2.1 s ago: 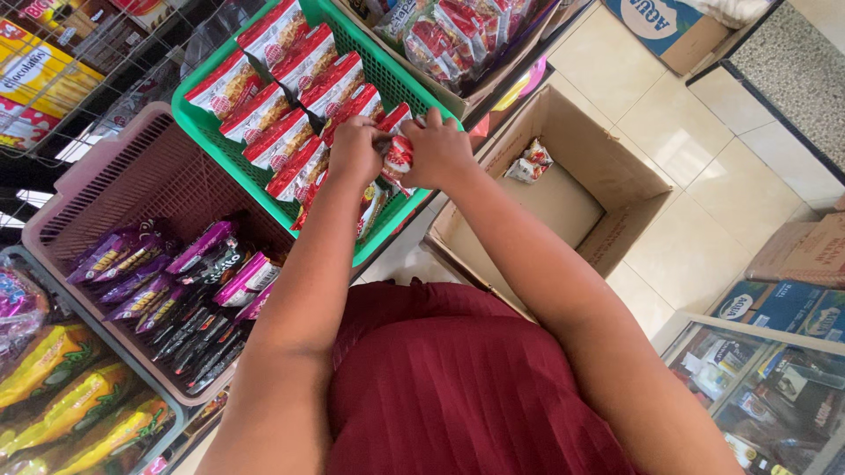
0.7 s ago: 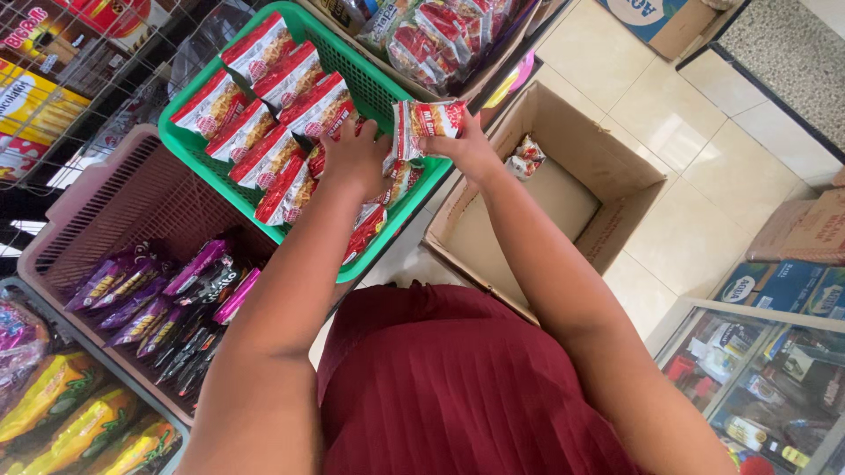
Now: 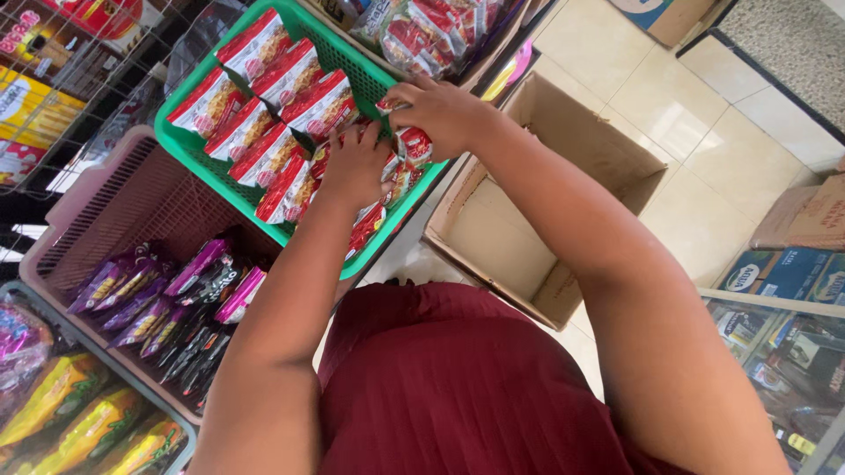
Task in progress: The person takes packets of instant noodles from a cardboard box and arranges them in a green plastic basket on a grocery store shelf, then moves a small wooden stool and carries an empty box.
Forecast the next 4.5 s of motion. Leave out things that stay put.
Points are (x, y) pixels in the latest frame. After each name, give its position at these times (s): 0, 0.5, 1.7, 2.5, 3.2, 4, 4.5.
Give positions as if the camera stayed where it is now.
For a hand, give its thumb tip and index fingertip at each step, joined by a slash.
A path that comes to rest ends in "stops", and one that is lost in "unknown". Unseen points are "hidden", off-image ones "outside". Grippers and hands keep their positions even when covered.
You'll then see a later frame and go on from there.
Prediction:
red and white noodle packet: (411, 137) (403, 147) (391, 126) (402, 117) (409, 109) (438, 118) (438, 118)
left hand: (390, 188)/(385, 144) (394, 189)/(383, 147) (397, 194)/(381, 161) (345, 94)/(321, 61) (359, 114)/(318, 84) (479, 197)/(486, 176) (488, 194)/(496, 181)
right hand: (432, 152)/(399, 131) (426, 151)/(390, 137) (427, 171)/(400, 149) (419, 147)/(394, 107) (420, 143)/(404, 112) (532, 167)/(550, 135) (521, 144)/(546, 121)

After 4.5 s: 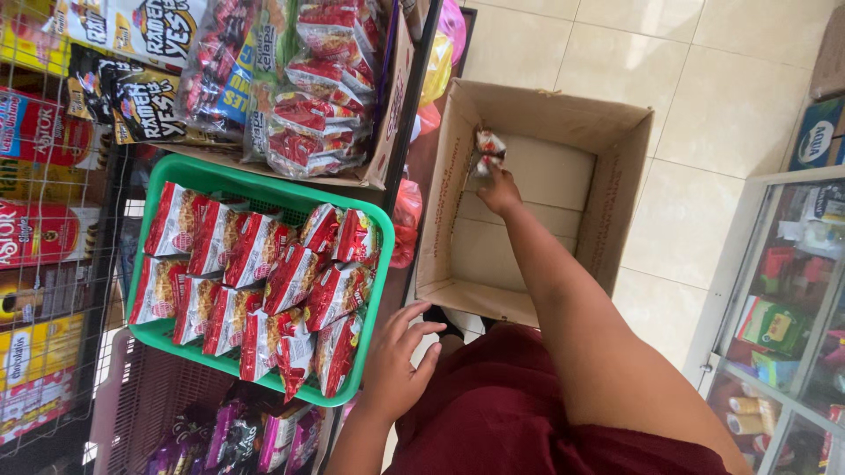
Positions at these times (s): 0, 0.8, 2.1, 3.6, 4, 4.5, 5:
pair of red and white noodle packets: (487, 154) (471, 317) (527, 386) (463, 355) (487, 360) (396, 286) (366, 289)
left hand: (437, 346)/(440, 327) (456, 331)/(471, 321) (529, 458)/(519, 381) outside/(261, 465) (273, 408)/(233, 404) (300, 429)/(241, 425) (311, 411)/(264, 408)
right hand: (475, 189)/(490, 155) (518, 395)/(498, 376) (538, 459)/(526, 389) (455, 389)/(441, 348) (485, 397)/(468, 353) (410, 322)/(375, 291) (389, 286)/(346, 278)

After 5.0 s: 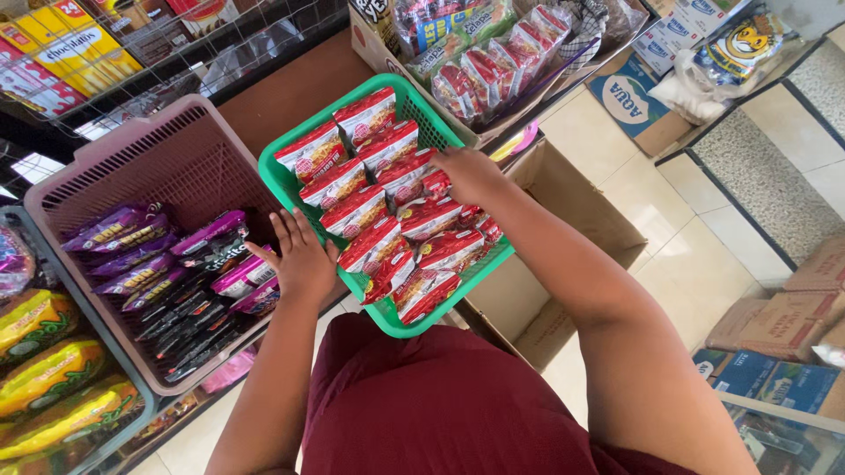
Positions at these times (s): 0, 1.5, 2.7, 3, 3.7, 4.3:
pair of red and white noodle packets: (436, 182) (389, 189) (373, 189) stops
right hand: (459, 187)/(434, 161) (423, 182)/(398, 164) (381, 152)/(376, 126) (350, 145)/(330, 104) (340, 147)/(319, 128) (352, 234)/(326, 193)

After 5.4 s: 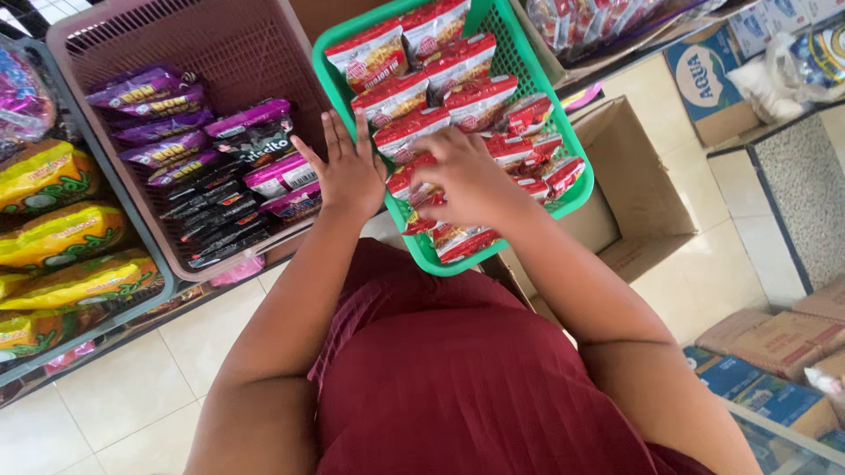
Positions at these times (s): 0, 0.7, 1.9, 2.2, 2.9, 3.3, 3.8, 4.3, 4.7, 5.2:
green plastic basket: (452, 125) (452, 125) (452, 125) (452, 125) (452, 125) (456, 128) (421, 63) (411, 64) (417, 60) (421, 53)
left hand: (377, 156)/(356, 111) (371, 152)/(351, 105) (402, 148)/(387, 112) (387, 155)/(375, 134) (383, 159)/(368, 117) (356, 204)/(340, 157) (360, 211)/(339, 165) (362, 222)/(339, 179) (353, 217)/(339, 212) (354, 217)/(339, 211)
right hand: (430, 215)/(421, 188) (450, 211)/(444, 197) (443, 217)/(427, 202) (442, 217)/(430, 200) (492, 209)/(509, 166) (523, 242)/(519, 223) (472, 168)/(475, 156) (465, 153)/(468, 143) (470, 151)/(485, 143) (475, 156)/(488, 145)

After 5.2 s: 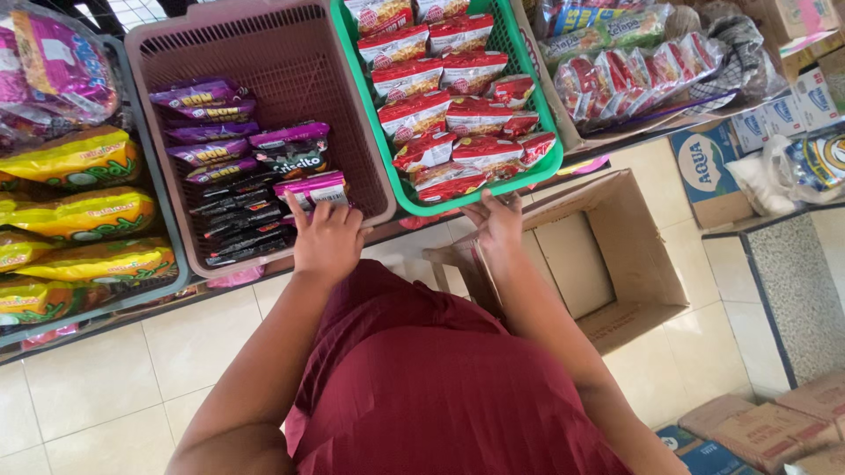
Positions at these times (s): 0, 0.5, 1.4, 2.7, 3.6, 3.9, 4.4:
green plastic basket: (449, 92) (446, 93) (450, 86) (423, 119) stops
open brown cardboard box: (581, 264) (581, 264) (581, 264) (581, 264) (581, 264) (581, 264) (609, 302)
left hand: (366, 230)/(353, 223) (399, 195)/(376, 153) (397, 168)/(386, 129) (370, 247)/(353, 197) (346, 258)/(345, 227) (347, 254)/(350, 221) (343, 261)/(346, 215)
right hand: (486, 190)/(498, 183) (484, 191)/(495, 184) (483, 182)/(490, 178) (462, 219)/(472, 210) (530, 259)/(545, 235) (616, 346)/(668, 365) (544, 363)/(555, 349)

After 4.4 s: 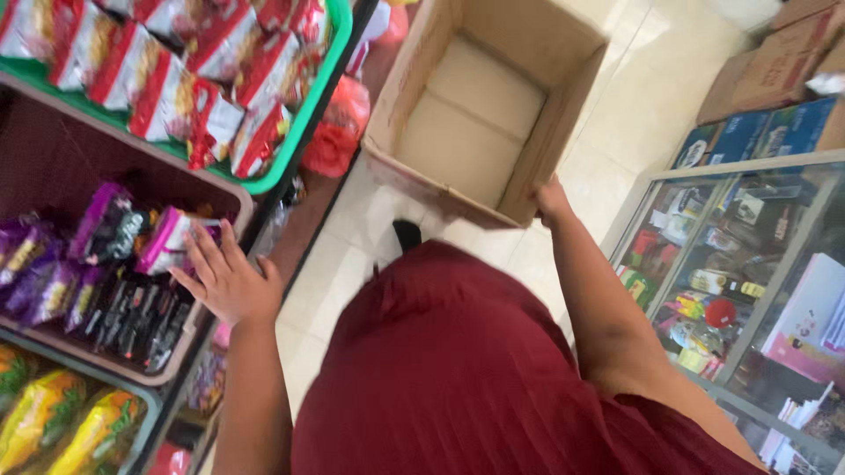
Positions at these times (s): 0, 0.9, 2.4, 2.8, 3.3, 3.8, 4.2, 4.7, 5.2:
open brown cardboard box: (482, 112) (625, 129) outside outside outside outside outside hidden hidden
small wooden stool: (361, 183) (361, 183) (361, 183) (361, 183) (361, 183) (361, 183) (361, 183) (361, 183) (490, 147)
left hand: (260, 259)/(221, 224) (483, 166)/(464, 144) outside outside outside (842, 41)/outside (836, 130)/outside (729, 109)/(713, 139) (551, 152)/(538, 167)
right hand: (534, 191)/(539, 170) (612, 255)/(617, 244) (812, 106)/(812, 110) (844, 107)/(839, 114) outside (784, 178)/(764, 180) (603, 133)/(591, 153) (509, 94)/(485, 108) (468, 114)/(417, 103)

